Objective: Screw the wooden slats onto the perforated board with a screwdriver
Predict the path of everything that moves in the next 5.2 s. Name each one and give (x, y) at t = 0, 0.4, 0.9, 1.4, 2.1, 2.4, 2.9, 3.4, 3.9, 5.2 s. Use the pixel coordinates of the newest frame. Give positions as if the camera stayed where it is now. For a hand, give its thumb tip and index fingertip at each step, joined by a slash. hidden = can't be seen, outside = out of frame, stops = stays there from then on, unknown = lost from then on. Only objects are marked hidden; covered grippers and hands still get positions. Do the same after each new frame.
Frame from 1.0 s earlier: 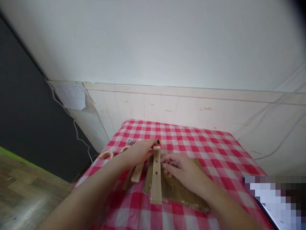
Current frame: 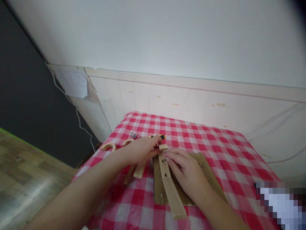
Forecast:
curved wooden slat with two holes: (168, 181) (166, 182) (165, 185) (164, 186) (164, 186) (163, 186) (162, 185) (163, 184) (162, 182) (163, 186)
yellow and black screwdriver: (159, 137) (159, 137) (159, 137) (159, 137) (159, 137) (159, 137) (159, 137) (159, 137) (156, 140) (171, 150)
left hand: (160, 150)/(159, 146) (159, 149)/(159, 146) (159, 150)/(158, 150) (159, 152)/(158, 149) (161, 152)/(159, 147) (158, 152)/(160, 142) (156, 162)/(155, 167) (158, 165)/(154, 167) (159, 165)/(153, 167) (161, 165)/(156, 169)
right hand: (168, 158)/(160, 156) (167, 160)/(158, 159) (166, 160)/(158, 160) (164, 161)/(158, 161) (165, 161)/(159, 162) (167, 161)/(161, 160) (168, 162)/(163, 164) (181, 152)/(171, 151) (158, 140)/(159, 136) (172, 147)/(182, 153)

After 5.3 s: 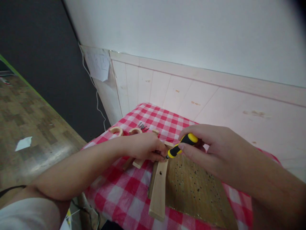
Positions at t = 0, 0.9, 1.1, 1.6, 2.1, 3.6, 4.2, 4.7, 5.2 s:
curved wooden slat with two holes: (160, 182) (158, 177) (158, 172) (158, 170) (160, 176) stops
yellow and black screwdriver: (179, 148) (174, 150) (173, 150) (169, 145) (169, 149) (173, 142) (170, 146) (169, 146) (169, 143)
left hand: (163, 162)/(158, 164) (162, 161)/(156, 163) (162, 161)/(157, 162) (164, 164)/(160, 162) (162, 164)/(154, 169) (162, 160)/(159, 163) stops
right hand: (181, 145)/(190, 155) (171, 144)/(182, 155) (168, 138)/(169, 146) (170, 138)/(161, 133) (170, 137)/(160, 134) (177, 132)/(166, 122) (170, 137)/(158, 130) (165, 136)/(160, 130) (170, 131)/(159, 126)

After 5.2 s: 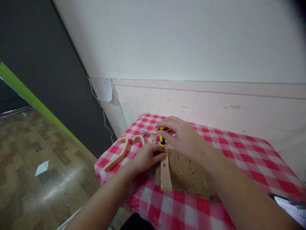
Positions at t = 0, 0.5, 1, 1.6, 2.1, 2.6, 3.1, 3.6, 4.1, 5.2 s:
right hand: (161, 130)/(154, 128) (165, 129)/(153, 126) (163, 130)/(154, 126) (167, 131)/(162, 132) (157, 131)/(161, 131) (153, 135)/(160, 136) (156, 133)/(159, 132) (157, 132)/(160, 129) (159, 131)/(164, 130) (166, 135)/(155, 130)

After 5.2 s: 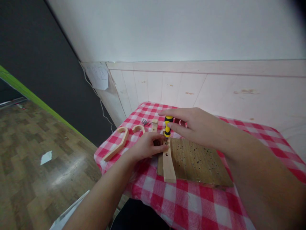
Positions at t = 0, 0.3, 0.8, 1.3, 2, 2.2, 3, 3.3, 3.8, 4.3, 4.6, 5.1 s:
right hand: (169, 122)/(157, 117) (161, 120)/(168, 119) (165, 116)/(171, 118) (166, 119)/(165, 117) (170, 124)/(173, 126) (163, 118)/(164, 118) (166, 123)/(166, 124) (168, 127)/(170, 133) (168, 127)/(161, 125) (167, 127)/(159, 124) (162, 120)/(169, 114) (167, 116)/(178, 120)

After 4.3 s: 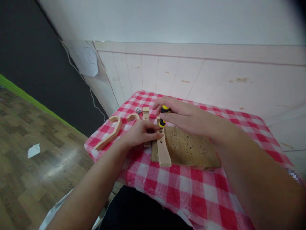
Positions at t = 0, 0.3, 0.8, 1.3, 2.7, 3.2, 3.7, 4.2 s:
yellow and black screwdriver: (163, 118) (161, 110) (165, 116) (162, 118) (163, 114) (164, 120) (161, 120) (168, 116)
right hand: (160, 111)/(153, 110) (156, 105)/(163, 100) (161, 102)/(172, 107) (155, 108)/(167, 110) (160, 107)/(157, 97) (161, 107)/(156, 102) (157, 112)/(155, 110) (165, 109)/(168, 112)

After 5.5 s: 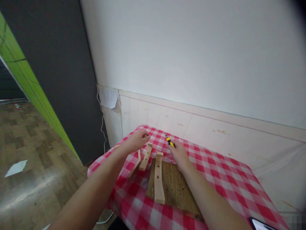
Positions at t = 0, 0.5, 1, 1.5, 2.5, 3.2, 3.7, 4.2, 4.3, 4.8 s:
yellow and black screwdriver: (170, 142) (169, 144) (169, 144) (173, 143) (171, 144) (170, 143) (169, 143) (166, 145) (169, 144) (167, 152)
left hand: (150, 137)/(149, 141) (144, 141)/(146, 142) (146, 147)/(145, 147) (144, 138)/(144, 140) (161, 171)/(160, 173) (162, 174)/(161, 174) (160, 176)/(163, 181) (159, 175)/(162, 177) stops
right hand: (166, 143)/(167, 142) (167, 147)/(166, 145) (167, 147)/(167, 145) (170, 147)/(170, 146) (169, 147)/(169, 146) (168, 147)/(168, 145) (168, 147)/(168, 146) (165, 149)/(165, 148) (165, 150)/(164, 149) (165, 167)/(160, 159)

